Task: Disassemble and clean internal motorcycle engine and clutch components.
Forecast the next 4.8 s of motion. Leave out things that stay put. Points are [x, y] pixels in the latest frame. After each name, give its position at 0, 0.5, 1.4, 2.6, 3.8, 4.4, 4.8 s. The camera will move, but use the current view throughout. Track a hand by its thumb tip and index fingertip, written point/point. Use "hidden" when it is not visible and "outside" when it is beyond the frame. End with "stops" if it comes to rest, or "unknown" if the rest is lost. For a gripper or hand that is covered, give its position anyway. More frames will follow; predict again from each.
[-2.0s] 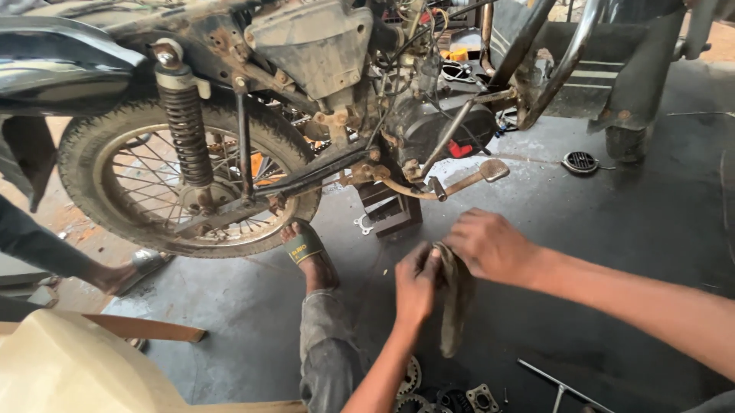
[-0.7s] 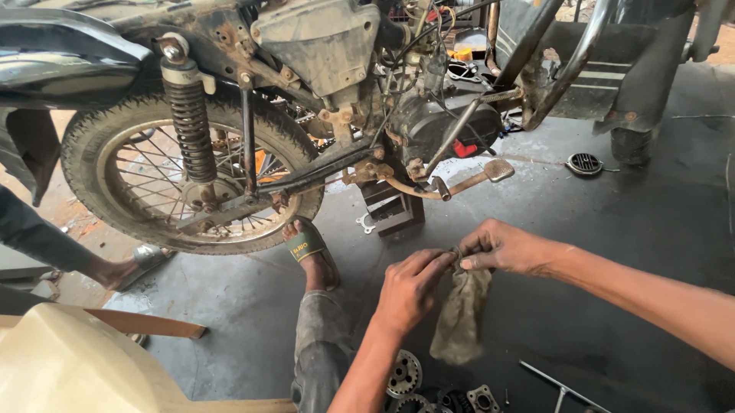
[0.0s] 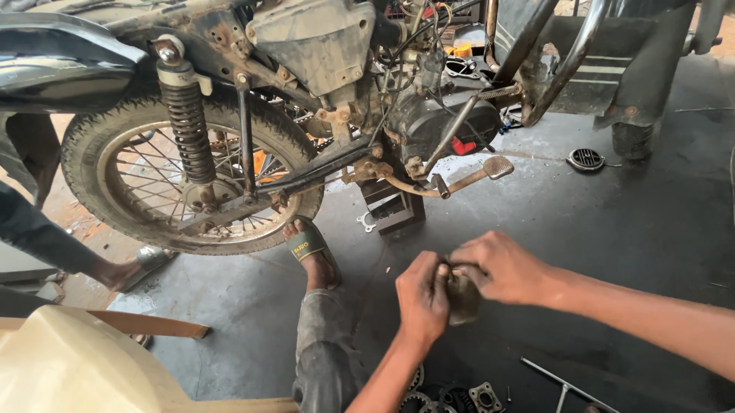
dirty grey-green rag: [462, 296] [455, 292] [455, 317] [464, 298] [464, 298] [458, 302] [461, 276]
left hand: [449, 267]/[445, 270] [446, 251]/[444, 262] [449, 272]/[438, 273] [442, 256]/[433, 274] [439, 253]/[438, 271] [441, 265]/[441, 253] [437, 251]/[438, 274]
right hand: [467, 272]/[456, 265] [464, 260]/[445, 244] [460, 281]/[464, 273] [470, 270]/[465, 262] [466, 271]/[464, 268] [469, 268]/[462, 262] [460, 269]/[454, 255]

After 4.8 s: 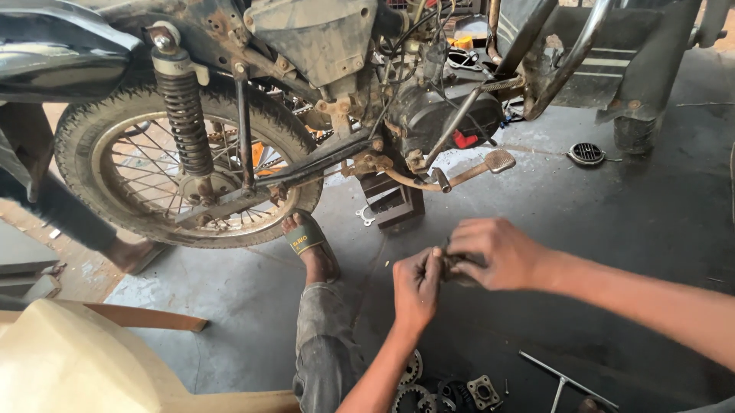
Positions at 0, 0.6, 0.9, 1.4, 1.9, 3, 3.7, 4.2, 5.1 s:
dirty grey-green rag: [459, 273] [469, 294] [463, 282] [499, 296] [534, 285] [497, 251] [596, 308] [469, 307] [513, 293]
steel T-handle wrench: [563, 381] [563, 381] [563, 381] [563, 381] [563, 381] [464, 295] [25, 289] hidden hidden
left hand: [436, 247]/[437, 271] [442, 256]/[440, 263] [449, 260]/[451, 247] [472, 268]/[479, 292] outside [455, 330]/[455, 335] [79, 253]/[72, 261] [441, 291]/[453, 262] [488, 282]/[481, 286]
right hand: [458, 265]/[453, 252] [457, 269]/[460, 256] [460, 265]/[466, 260] [502, 267]/[492, 255] [538, 256]/[529, 240] [559, 240]/[567, 226] [560, 271]/[559, 256] [492, 289]/[494, 283] [498, 295]/[498, 288]

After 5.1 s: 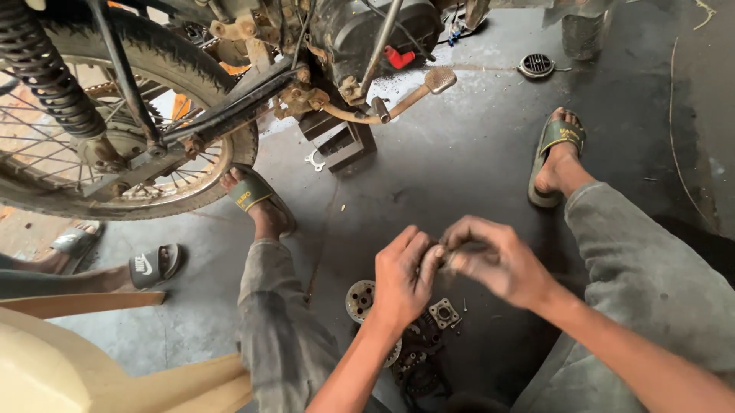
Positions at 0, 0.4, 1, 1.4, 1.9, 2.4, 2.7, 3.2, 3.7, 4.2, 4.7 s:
dirty grey-green rag: [469, 255] [472, 305] [465, 299] [465, 272] [464, 303] [477, 268] [464, 289] [485, 248] [505, 274] [499, 270] [509, 260]
small steel bolt: hidden hidden [450, 248] [450, 249] [448, 253] [446, 257] [449, 255] [423, 253] hidden hidden hidden
left hand: [439, 245]/[431, 251] [450, 244]/[433, 251] [448, 251]/[446, 240] [446, 253]/[443, 247] [448, 255]/[443, 258] [433, 250]/[433, 277] [447, 258]/[439, 256] [422, 253]/[417, 257] [436, 312]/[437, 312] [455, 320]/[458, 307] [450, 317]/[450, 301]
right hand: [452, 260]/[451, 250] [458, 259]/[458, 256] [462, 258]/[457, 253] [463, 259]/[459, 247] [466, 261]/[462, 250] [504, 231]/[494, 221] [464, 253]/[457, 246] [484, 219]/[481, 213] [488, 215]/[493, 216] [491, 224]/[491, 229] [527, 210]/[496, 234]

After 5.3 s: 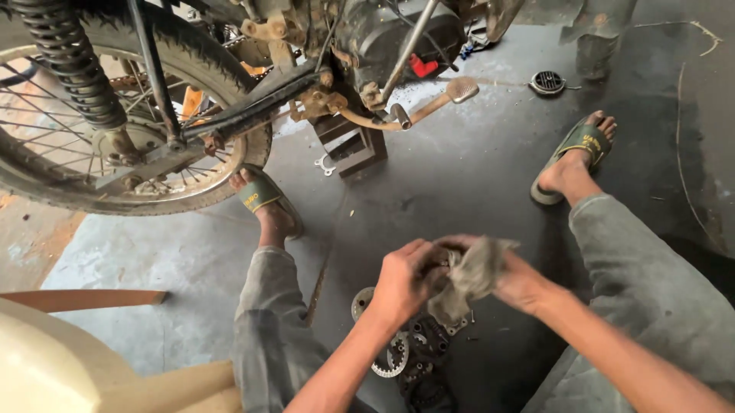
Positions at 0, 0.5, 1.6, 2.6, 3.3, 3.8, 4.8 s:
dirty grey-green rag: [471, 275] [474, 278] [482, 270] [454, 244] [467, 240] [469, 241] [500, 248]
small steel bolt: hidden [457, 238] [470, 228] hidden hidden hidden hidden
left hand: [447, 269]/[441, 256] [444, 258]/[450, 235] [453, 246]/[466, 218] [451, 204]/[449, 208] [455, 211]/[450, 211] [452, 209]/[448, 211] [435, 295]/[434, 294]
right hand: [469, 257]/[449, 238] [462, 252]/[467, 252] [475, 233]/[473, 239] [472, 225]/[462, 208] [468, 222]/[470, 213] [465, 224]/[467, 218] [492, 224]/[498, 219]

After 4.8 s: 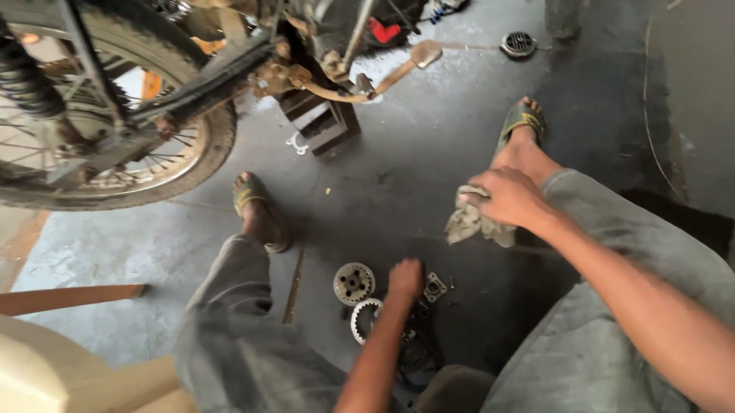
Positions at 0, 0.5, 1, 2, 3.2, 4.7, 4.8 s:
dirty grey-green rag: [473, 220] [468, 225] [482, 181] [444, 234] [448, 215] [482, 219] [486, 208]
left hand: [418, 273]/[418, 272] [446, 305]/[447, 302] [435, 259]/[436, 255] [442, 210]/[440, 196] [420, 191]/[428, 221] [432, 222]/[438, 228] [432, 220]/[438, 228]
right hand: [464, 196]/[470, 191] [452, 197]/[465, 198] [475, 179]/[479, 161] [464, 214]/[446, 204] [465, 198]/[449, 185] [486, 200]/[467, 185] [495, 190]/[477, 171]

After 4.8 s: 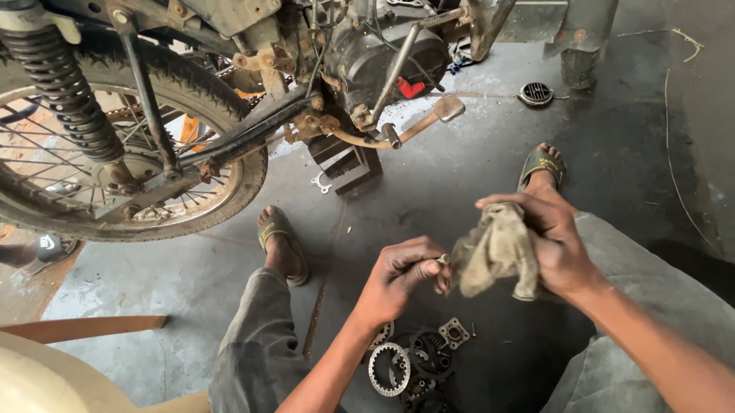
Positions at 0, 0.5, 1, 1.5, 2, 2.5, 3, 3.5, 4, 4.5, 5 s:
dirty grey-green rag: [496, 252] [458, 286] [456, 265] [459, 265] [504, 260] [476, 248] [467, 284] [473, 253] [465, 159] [413, 209] [455, 217]
small clutch coil spring: hidden hidden hidden hidden hidden [453, 272] hidden hidden hidden hidden [404, 236]
left hand: [442, 264]/[448, 271] [435, 266]/[437, 266] [425, 336]/[424, 338] [435, 344]/[437, 346] [436, 325]/[438, 315] [447, 280]/[447, 264] [434, 283]/[428, 248] [439, 255]/[440, 222] [454, 146]/[451, 112] [411, 220]/[411, 210] [406, 247]/[398, 227]
right hand: [505, 235]/[486, 215] [453, 251]/[463, 246] [456, 237]/[469, 245] [460, 240]/[479, 253] [492, 242]/[499, 220] [466, 239]/[470, 230] [449, 260]/[442, 251] [466, 235]/[455, 210] [468, 124]/[465, 127] [420, 200]/[421, 194] [475, 202]/[451, 151]

